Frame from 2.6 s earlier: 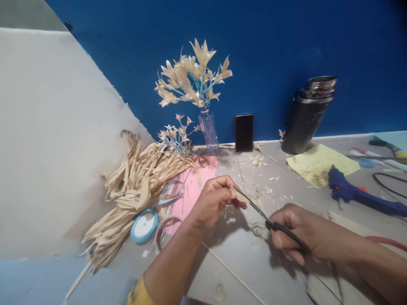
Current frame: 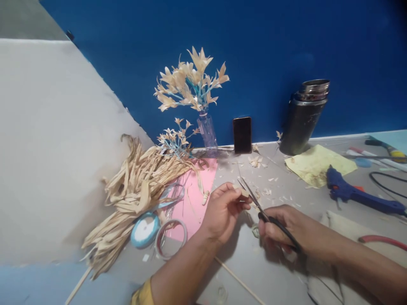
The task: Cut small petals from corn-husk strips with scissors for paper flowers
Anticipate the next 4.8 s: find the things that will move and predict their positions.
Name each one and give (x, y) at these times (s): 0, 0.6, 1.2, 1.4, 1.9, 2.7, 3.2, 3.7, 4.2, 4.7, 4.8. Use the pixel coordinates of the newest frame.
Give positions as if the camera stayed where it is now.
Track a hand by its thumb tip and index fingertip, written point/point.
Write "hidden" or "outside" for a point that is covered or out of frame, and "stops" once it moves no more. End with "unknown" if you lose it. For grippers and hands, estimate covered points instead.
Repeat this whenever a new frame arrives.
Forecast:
black-handled scissors: (265, 217) (264, 214) (288, 189) (284, 188) (263, 211) (264, 212) (270, 198) (302, 165) (310, 164) (301, 167) (289, 176)
small corn-husk petal piece: (244, 194) (245, 193) (265, 210) (257, 204) (246, 191) (246, 193) (249, 194) (259, 169) (283, 176) (273, 170) (271, 163)
left hand: (244, 191)/(236, 196) (244, 191)/(236, 196) (268, 219)/(263, 217) (263, 207)/(256, 208) (250, 195)/(245, 200) (251, 199)/(245, 202) (253, 195)/(246, 197) (263, 172)/(255, 170) (278, 161)/(277, 174) (278, 170)/(267, 172) (273, 165)/(262, 168)
right hand: (256, 233)/(269, 245) (257, 227)/(274, 238) (267, 203)/(271, 198) (266, 200)/(271, 205) (251, 223)/(271, 239) (253, 227)/(274, 240) (260, 208)/(273, 227) (290, 165)/(290, 187) (289, 176)/(289, 172) (288, 172)/(283, 183) (285, 176)/(276, 194)

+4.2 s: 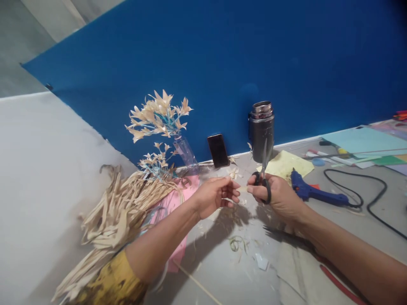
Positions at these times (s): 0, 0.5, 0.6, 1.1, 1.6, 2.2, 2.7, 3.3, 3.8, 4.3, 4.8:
black-handled scissors: (262, 175) (255, 179) (246, 189) (241, 203) (240, 210) (240, 214) (240, 218) (239, 207) (240, 200) (257, 173) (251, 187)
small corn-husk petal piece: (242, 189) (232, 185) (229, 179) (223, 183) (216, 187) (214, 194) (214, 198) (214, 194) (222, 184) (226, 166) hidden
left hand: (235, 176)/(238, 188) (234, 185)/(229, 187) (229, 181)/(224, 184) (222, 186)/(217, 187) (216, 189)/(211, 190) (213, 195)/(209, 195) (211, 198)/(209, 200) (215, 193)/(211, 195) (219, 188)/(220, 189) (225, 165)/(226, 164) (213, 217)/(211, 214)
right hand: (245, 188)/(249, 183) (244, 185)/(245, 195) (240, 190)/(240, 206) (234, 217)/(244, 228) (235, 228)/(254, 236) (237, 230)/(255, 241) (242, 236)/(255, 244) (229, 223)/(245, 234) (231, 206)/(240, 224) (248, 177)/(251, 191) (242, 196)/(253, 203)

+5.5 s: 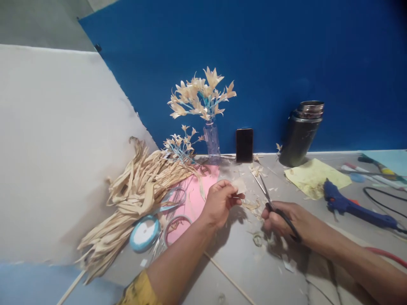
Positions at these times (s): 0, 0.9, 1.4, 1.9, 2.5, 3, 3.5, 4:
black-handled scissors: (270, 204) (264, 217) (268, 211) (280, 204) (285, 201) (273, 214) (282, 207) (285, 194)
wider pale corn-husk piece: (239, 186) (245, 196) (250, 200) (264, 216) (266, 215) (265, 220) (266, 217) (268, 209)
left hand: (241, 189)/(232, 190) (247, 194)/(241, 198) (251, 197)/(243, 199) (268, 219)/(266, 225) (262, 217)/(267, 223) (262, 229)/(259, 238) (262, 219)/(257, 234) (258, 216)/(267, 204)
right hand: (261, 219)/(264, 224) (254, 230)/(272, 244) (257, 224)/(269, 232) (267, 215)/(269, 211) (273, 214)/(275, 209) (278, 221)/(277, 220) (277, 214)/(275, 210) (270, 207)/(272, 206)

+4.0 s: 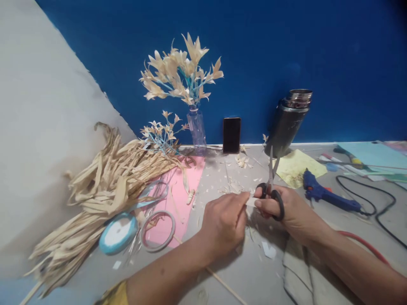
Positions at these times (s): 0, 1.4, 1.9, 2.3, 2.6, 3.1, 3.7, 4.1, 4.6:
black-handled scissors: (270, 186) (246, 206) (245, 208) (246, 209) (247, 208) (248, 210) (249, 211) (263, 193) (272, 189)
wider pale corn-husk piece: (252, 202) (232, 180) (232, 183) (233, 185) (233, 186) (232, 186) (234, 187) (236, 190) (248, 212)
left hand: (241, 209)/(251, 196) (235, 188)/(230, 189) (237, 190)/(230, 190) (236, 191)/(229, 191) (237, 192)/(230, 192) (234, 191)/(228, 191) (238, 194)/(230, 195) (238, 198)/(231, 194) (247, 217)/(243, 214)
right hand: (254, 200)/(256, 198) (238, 215)/(244, 232) (235, 220)/(246, 237) (236, 220)/(250, 239) (235, 221)/(253, 237) (237, 221)/(258, 238) (237, 220)/(261, 241) (246, 202)/(258, 219) (253, 205)/(254, 200)

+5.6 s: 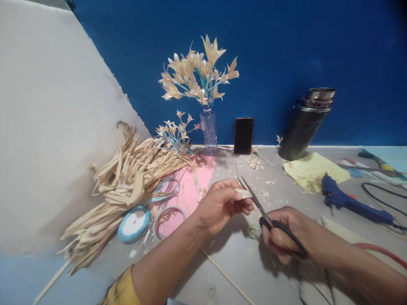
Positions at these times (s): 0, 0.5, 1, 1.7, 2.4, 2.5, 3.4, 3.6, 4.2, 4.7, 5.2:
black-handled scissors: (266, 219) (266, 219) (266, 219) (266, 224) (281, 195) (285, 195) (262, 208) (260, 210) (261, 213) stops
wider pale corn-husk piece: (244, 194) (243, 194) (242, 191) (238, 196) (253, 201) (260, 205) (249, 192) (247, 190) (248, 190) (244, 188) (241, 188)
left hand: (243, 200)/(239, 198) (244, 200)/(240, 197) (243, 196)/(236, 193) (240, 198)/(234, 195) (255, 205)/(246, 200) (261, 208)/(252, 205) (253, 192)/(242, 191) (253, 193)/(242, 194) (253, 193)/(242, 195) (247, 187)/(238, 189) (246, 190)/(235, 188)
right hand: (260, 237)/(276, 254) (259, 241)/(276, 251) (259, 239)/(282, 250) (264, 246)/(286, 256) (262, 216)/(264, 209) (265, 210)/(267, 204) (252, 215)/(257, 232) (249, 222)/(262, 237) (248, 224)/(268, 239) (249, 224)/(268, 238) (250, 229)/(266, 245)

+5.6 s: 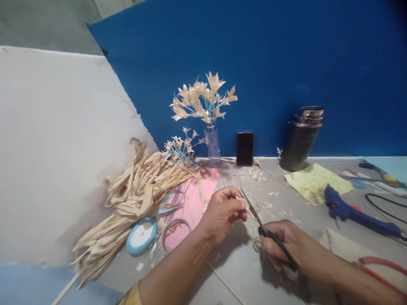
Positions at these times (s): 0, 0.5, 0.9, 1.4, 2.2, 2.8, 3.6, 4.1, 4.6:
black-handled scissors: (263, 228) (263, 231) (264, 228) (266, 221) (267, 221) (265, 229) (264, 227) (271, 215) (288, 206)
wider pale corn-husk piece: (243, 202) (241, 205) (242, 206) (246, 206) (255, 210) (246, 207) (249, 206) (254, 205) (266, 218)
left hand: (248, 206)/(240, 202) (246, 208)/(237, 194) (247, 207)/(240, 190) (249, 208)/(243, 193) (257, 211)/(252, 211) (249, 209)/(246, 211) (253, 207)/(243, 210) (255, 208)/(247, 210) (272, 222)/(263, 221)
right hand: (256, 247)/(276, 260) (257, 251)/(278, 261) (257, 245)/(275, 256) (254, 233)/(267, 247) (258, 239)/(269, 249) (259, 247)/(281, 261) (260, 245)/(280, 257) (258, 231)/(270, 240) (266, 222)/(271, 217)

